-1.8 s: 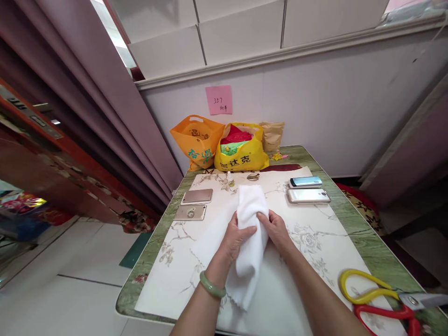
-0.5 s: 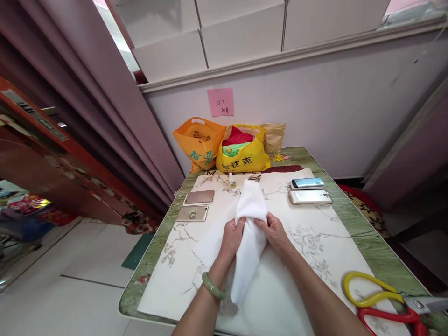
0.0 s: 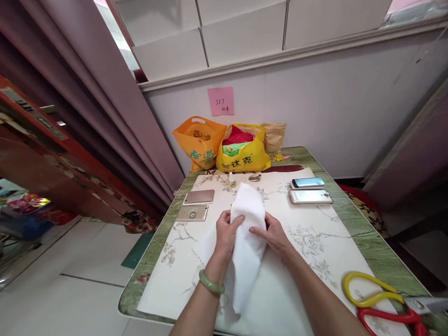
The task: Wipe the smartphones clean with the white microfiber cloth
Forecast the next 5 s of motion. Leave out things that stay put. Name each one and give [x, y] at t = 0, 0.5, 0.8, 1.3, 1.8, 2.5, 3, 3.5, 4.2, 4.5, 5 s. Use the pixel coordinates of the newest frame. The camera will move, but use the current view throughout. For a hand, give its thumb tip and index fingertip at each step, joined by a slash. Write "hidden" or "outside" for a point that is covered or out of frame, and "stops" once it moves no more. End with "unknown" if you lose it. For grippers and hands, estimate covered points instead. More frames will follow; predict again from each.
white microfiber cloth: [246, 245] [247, 248] [248, 250] [250, 251] [252, 252] [253, 251] [252, 251] [251, 249] [252, 254] stops
left hand: [244, 216]/[237, 213] [247, 217]/[248, 215] [249, 217]/[249, 214] [254, 213]/[249, 206] [256, 209]/[254, 206] [253, 205]/[254, 210] [253, 207]/[253, 207] [245, 211]/[251, 213] [261, 221]/[266, 220] [257, 219]/[260, 219] [227, 200]/[230, 203]
right hand: [251, 227]/[253, 216] [254, 222]/[257, 216] [261, 216]/[257, 214] [258, 220]/[258, 214] [258, 217]/[260, 210] [261, 213]/[261, 213] [258, 217]/[260, 212] [266, 209]/[262, 215] [264, 210]/[263, 214] [261, 212]/[259, 215] [254, 219]/[252, 221]

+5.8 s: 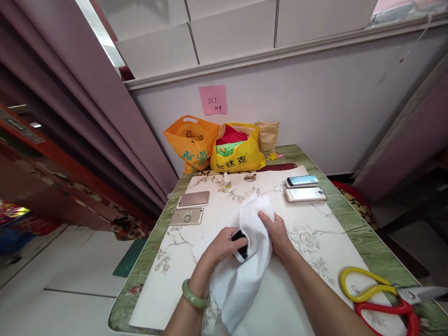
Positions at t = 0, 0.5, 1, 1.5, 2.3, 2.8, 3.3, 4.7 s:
white microfiber cloth: [249, 264] [249, 257] [252, 259] [250, 259] [252, 253] [252, 256] stops
gold smartphone with white front: [242, 244] [236, 223] [246, 195] [242, 227] [251, 193] [239, 192] [236, 230] [238, 195]
left hand: [249, 243]/[247, 246] [246, 223]/[246, 221] [244, 212]/[244, 212] [249, 232]/[249, 235] [248, 215]/[251, 220] [243, 213]/[245, 213] [238, 238]/[241, 239] [238, 209]/[240, 209]
right hand: [259, 213]/[258, 212] [259, 212]/[253, 215] [249, 222]/[247, 224] [260, 212]/[257, 217] [253, 216]/[249, 217] [251, 219]/[249, 217] [261, 212]/[257, 213] [247, 224]/[246, 226]

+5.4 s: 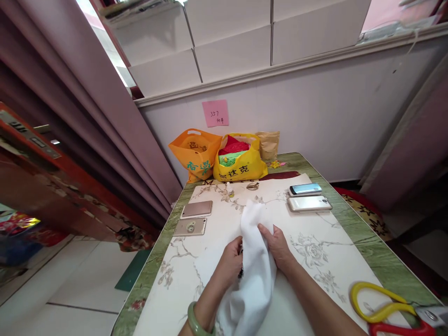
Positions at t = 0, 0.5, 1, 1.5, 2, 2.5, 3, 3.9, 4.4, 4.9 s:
gold smartphone with white front: [241, 252] [224, 226] [233, 220] [243, 251] [240, 234] [228, 227] [237, 238] [226, 223] [248, 241] [247, 240]
left hand: [257, 256]/[258, 242] [225, 222]/[222, 220] [238, 227]/[238, 222] [255, 249]/[258, 242] [243, 244]/[238, 245] [235, 228]/[225, 226] [252, 244]/[248, 234] [230, 224]/[221, 225] [260, 255]/[258, 248] [247, 229]/[251, 231]
right hand: [260, 225]/[257, 227] [252, 235]/[251, 233] [254, 232]/[252, 233] [255, 232]/[256, 235] [266, 221]/[264, 223] [254, 235]/[250, 236] [255, 231]/[253, 237] [252, 232]/[251, 231] [269, 219]/[265, 223] [255, 230]/[254, 231]

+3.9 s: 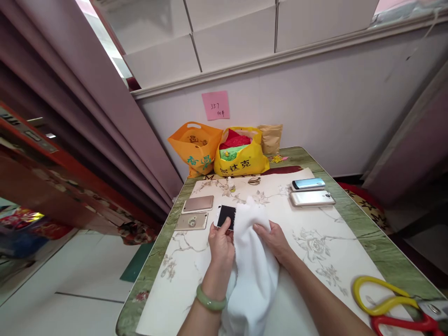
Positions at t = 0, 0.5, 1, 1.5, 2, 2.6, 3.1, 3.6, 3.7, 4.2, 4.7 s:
white microfiber cloth: [253, 266] [255, 271] [257, 271] [257, 271] [256, 273] [258, 272] [253, 270] [255, 275] [255, 274] [256, 273] [258, 275]
gold smartphone with white front: [227, 217] [249, 235] [248, 235] [250, 209] [247, 227] [239, 213] [240, 226] [254, 243] [254, 242] [246, 205] [250, 248]
left hand: [231, 218]/[222, 220] [262, 250]/[260, 243] [248, 224]/[252, 226] [250, 221]/[251, 224] [257, 235]/[254, 235] [254, 225]/[253, 225] [229, 226]/[229, 223] [256, 234]/[257, 240] [258, 233]/[257, 239] [244, 218]/[241, 226] [254, 241]/[256, 243]
right hand: [254, 226]/[253, 226] [271, 214]/[267, 218] [256, 225]/[256, 226] [254, 225]/[255, 229] [256, 224]/[258, 229] [261, 221]/[259, 226] [264, 219]/[263, 225] [268, 215]/[266, 223] [269, 214]/[266, 222] [251, 232]/[250, 237] [261, 221]/[260, 228]

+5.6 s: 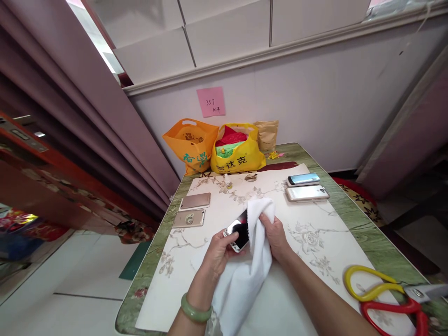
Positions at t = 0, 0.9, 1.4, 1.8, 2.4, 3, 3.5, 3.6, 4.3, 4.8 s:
white microfiber cloth: [251, 264] [249, 266] [251, 275] [244, 258] [245, 264] [247, 255] [246, 261] [245, 261] [250, 262] [268, 269]
gold smartphone with white front: [239, 232] [230, 221] [247, 249] [235, 218] [228, 221] [243, 235] [237, 241] [240, 242] [242, 240] [244, 241]
left hand: [239, 233]/[238, 230] [232, 222]/[236, 220] [250, 234]/[253, 237] [235, 225]/[233, 232] [231, 224]/[226, 215] [234, 238]/[238, 236] [222, 254]/[226, 235] [223, 254]/[230, 236] [235, 253]/[224, 227] [235, 255]/[226, 231]
right hand: [260, 213]/[258, 217] [249, 224]/[249, 233] [254, 218]/[254, 225] [260, 213]/[257, 215] [253, 220]/[251, 224] [266, 210]/[258, 212] [277, 206]/[272, 203] [284, 210]/[295, 202] [273, 230]/[283, 225] [317, 242]/[323, 232]

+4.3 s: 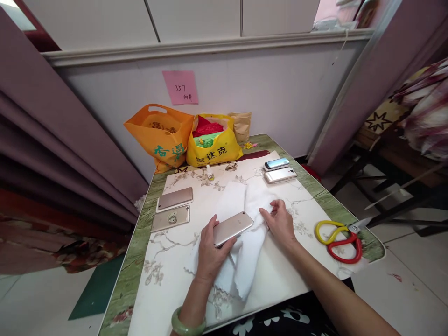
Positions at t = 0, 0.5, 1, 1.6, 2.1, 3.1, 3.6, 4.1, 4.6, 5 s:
white microfiber cloth: [245, 243] [261, 245] [264, 242] [254, 242] [252, 248] [243, 261] [248, 245] [254, 237] [252, 237] [251, 240]
gold smartphone with white front: [232, 228] [233, 232] [230, 228] [225, 218] [229, 226] [235, 218] stops
left hand: [231, 238]/[217, 217] [233, 240]/[219, 220] [229, 237]/[218, 220] [227, 226]/[210, 209] [240, 235]/[226, 209] [234, 237]/[222, 219] [234, 237]/[222, 217] [240, 231]/[228, 215] stops
right hand: [262, 209]/[269, 204] [297, 211]/[299, 202] [304, 209]/[306, 211] [290, 207]/[291, 208] [253, 207]/[248, 202] [232, 234]/[235, 209] [242, 221]/[242, 202] [279, 193]/[278, 193] [248, 205]/[245, 204] [247, 200]/[247, 201]

